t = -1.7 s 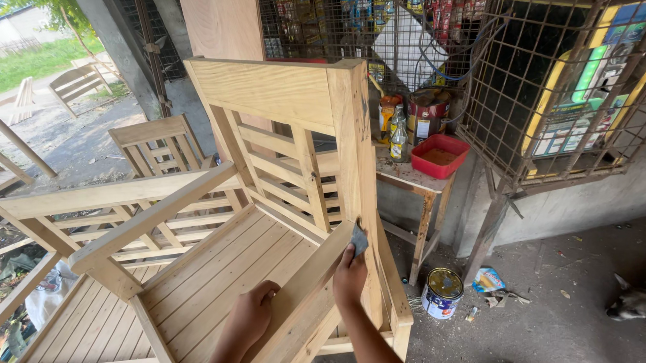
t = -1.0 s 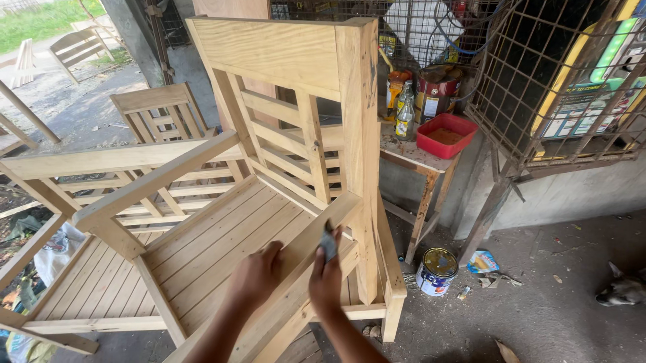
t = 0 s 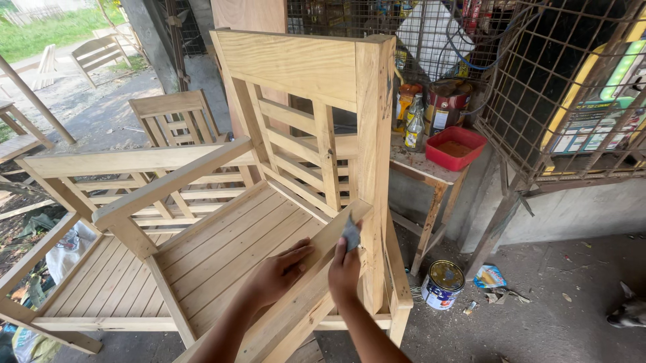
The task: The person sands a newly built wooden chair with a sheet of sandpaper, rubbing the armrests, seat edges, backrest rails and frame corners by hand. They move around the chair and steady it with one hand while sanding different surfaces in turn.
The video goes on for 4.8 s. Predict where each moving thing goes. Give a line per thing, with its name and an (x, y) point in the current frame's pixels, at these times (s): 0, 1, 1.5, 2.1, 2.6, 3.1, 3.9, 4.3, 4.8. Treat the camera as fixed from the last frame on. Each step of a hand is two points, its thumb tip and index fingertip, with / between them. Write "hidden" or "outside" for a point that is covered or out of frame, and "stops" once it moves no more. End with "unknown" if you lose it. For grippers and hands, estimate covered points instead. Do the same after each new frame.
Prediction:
dark gray sandpaper sheet: (351, 234) (308, 282) (340, 267) (369, 234) (379, 219) (361, 240) (329, 271) (340, 260) (315, 289)
left hand: (304, 267)/(313, 245) (306, 256)/(318, 244) (305, 265)/(310, 253) (304, 269)/(308, 256) (301, 271)/(306, 259) (303, 271)/(307, 258) (269, 294)/(277, 276) (262, 304)/(274, 285) (267, 294)/(278, 279)
right hand: (346, 228)/(355, 216) (296, 282)/(316, 260) (336, 253)/(346, 241) (361, 225)/(371, 225) (370, 214)/(393, 214) (351, 236)/(372, 223) (317, 269)/(339, 251) (326, 255)/(344, 245) (303, 283)/(326, 264)

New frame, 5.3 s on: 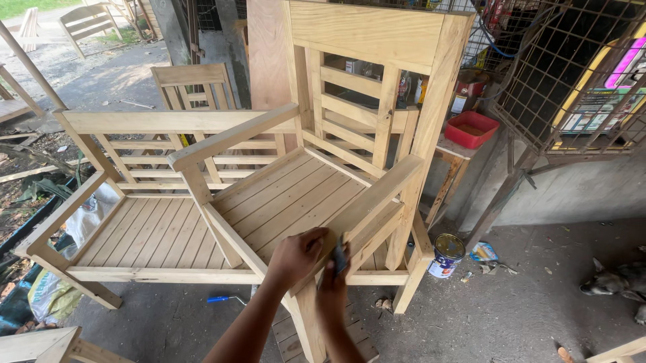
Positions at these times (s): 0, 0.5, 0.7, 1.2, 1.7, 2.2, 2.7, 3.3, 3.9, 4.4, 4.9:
dark gray sandpaper sheet: (340, 258) (332, 266) (365, 232) (336, 260) (313, 280) (297, 300) (320, 268) (291, 301) (317, 234) (293, 252) (300, 251)
left hand: (318, 243)/(325, 231) (319, 240)/(326, 230) (320, 239)/(328, 229) (324, 237)/(329, 231) (317, 227)/(320, 227) (315, 224)/(319, 224) (293, 239)/(308, 249) (273, 278)/(290, 278) (312, 247)/(312, 238) (317, 257)/(317, 242) (295, 266)/(294, 252)
right hand: (332, 250)/(349, 232) (323, 261)/(339, 238) (358, 228)/(378, 222) (329, 254)/(341, 233) (304, 282)/(320, 258) (289, 305)/(304, 277) (311, 272)/(331, 250) (302, 279)/(305, 278) (344, 229)/(341, 235) (342, 232)/(335, 239) (341, 232)/(336, 240)

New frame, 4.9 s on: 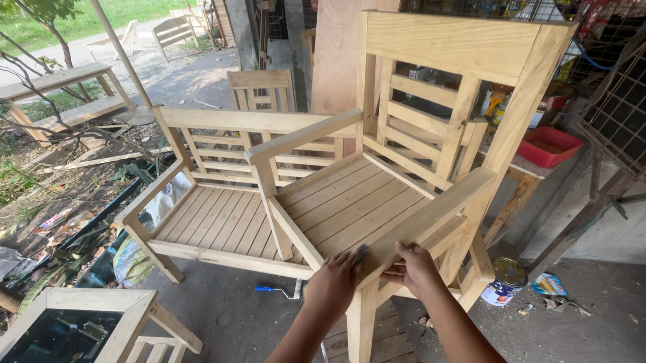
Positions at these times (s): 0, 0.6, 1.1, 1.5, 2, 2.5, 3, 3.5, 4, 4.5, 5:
dark gray sandpaper sheet: (359, 253) (336, 272) (324, 319) (360, 261) (354, 256) (369, 247) (369, 250) (344, 259) (368, 245) (354, 252) (364, 248)
left hand: (355, 267)/(353, 253) (350, 286)/(352, 269) (327, 317)/(325, 303) (358, 281)/(364, 259) (353, 259)/(349, 271) (364, 257)/(358, 269) (369, 257)/(362, 267) (345, 257)/(341, 272) (372, 252)/(363, 258) (382, 261)/(387, 257) (394, 256)/(400, 248)
right hand: (399, 240)/(393, 248) (397, 250)/(392, 260) (396, 249)/(391, 257) (398, 249)/(392, 256) (399, 248)/(393, 253) (401, 247)/(395, 253) (405, 246)/(399, 253) (400, 245)/(396, 251) (399, 246)/(392, 251) (398, 246)/(390, 253) (416, 247)/(397, 254)

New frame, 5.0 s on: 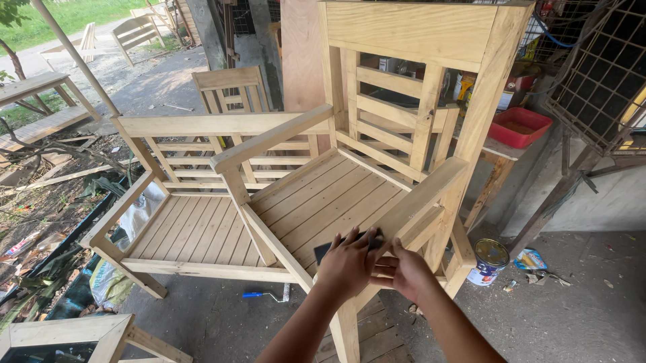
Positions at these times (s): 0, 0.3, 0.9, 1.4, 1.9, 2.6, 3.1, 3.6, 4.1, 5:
dark gray sandpaper sheet: (343, 247) (324, 269) (350, 241) (364, 214) (335, 235) (339, 233) (313, 266) (336, 241) (358, 222) (390, 210)
left hand: (373, 253)/(380, 243) (346, 281)/(352, 270) (370, 254)/(367, 255) (401, 214)/(398, 216) (366, 239)/(366, 233) (355, 234)/(349, 245) (319, 274)/(316, 278) (347, 249)/(339, 261) (386, 216)/(386, 220) (432, 200)/(428, 186)
right hand: (396, 239)/(378, 248) (443, 227)/(439, 222) (435, 227)/(430, 192) (425, 220)/(421, 187) (423, 216)/(415, 183) (429, 211)/(413, 183) (435, 214)/(414, 185) (437, 210)/(414, 186) (429, 227)/(413, 190) (441, 153)/(459, 165)

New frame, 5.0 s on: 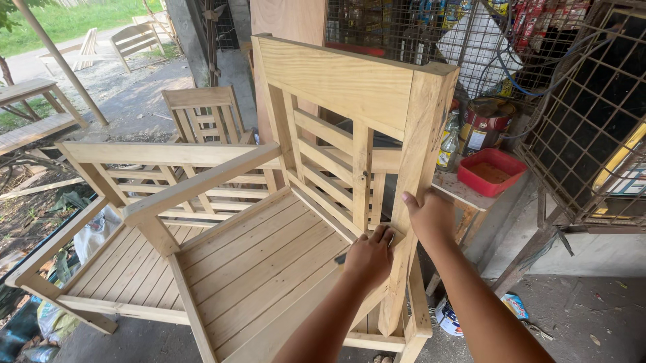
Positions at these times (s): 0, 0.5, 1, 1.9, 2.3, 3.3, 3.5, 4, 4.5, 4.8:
dark gray sandpaper sheet: (345, 257) (342, 263) (347, 262) (339, 255) (336, 265) (312, 276) outside outside (344, 251) (385, 166)
left hand: (390, 249)/(389, 232) (391, 257)/(390, 240) (396, 262)/(396, 242) (387, 247)/(383, 231) (376, 242)/(367, 223) (350, 239)/(339, 227) (221, 339)/(219, 340) outside (372, 211)/(377, 225) (391, 174)/(400, 181)
right hand: (401, 197)/(422, 211) (407, 201)/(424, 202) (408, 201)/(428, 196) (398, 203)/(411, 196) (377, 209)/(398, 197) (367, 214)/(389, 200) (366, 216)/(388, 204) (374, 216)/(396, 201) (396, 206)/(406, 205) (417, 160)/(413, 157)

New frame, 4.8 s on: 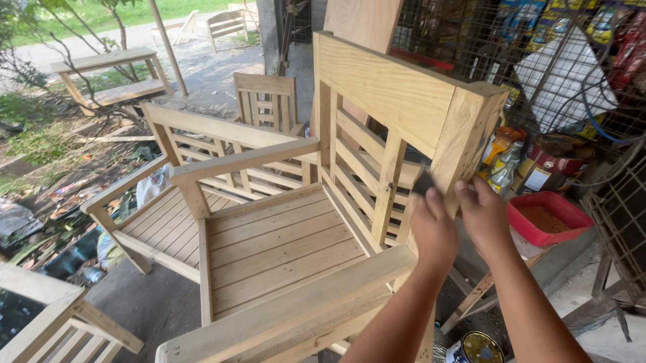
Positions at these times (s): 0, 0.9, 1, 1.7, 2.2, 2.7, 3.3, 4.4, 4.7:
dark gray sandpaper sheet: (424, 184) (415, 200) (426, 171) (410, 195) (410, 177) (409, 177) (407, 162) (399, 189) (402, 196)
left hand: (427, 193)/(437, 202) (422, 193)/(436, 206) (423, 185)/(440, 199) (411, 190)/(425, 200) (415, 176)/(431, 187) (412, 172)/(421, 186) (411, 169)/(424, 180) (409, 180)/(416, 189) (414, 182)/(413, 188)
right hand: (461, 185)/(458, 181) (469, 181)/(461, 182) (469, 181)/(460, 183) (457, 176)/(455, 181) (453, 175)/(451, 181) (428, 199)/(454, 187) (430, 195)/(452, 191) (434, 184)/(448, 188) (435, 184)/(448, 191)

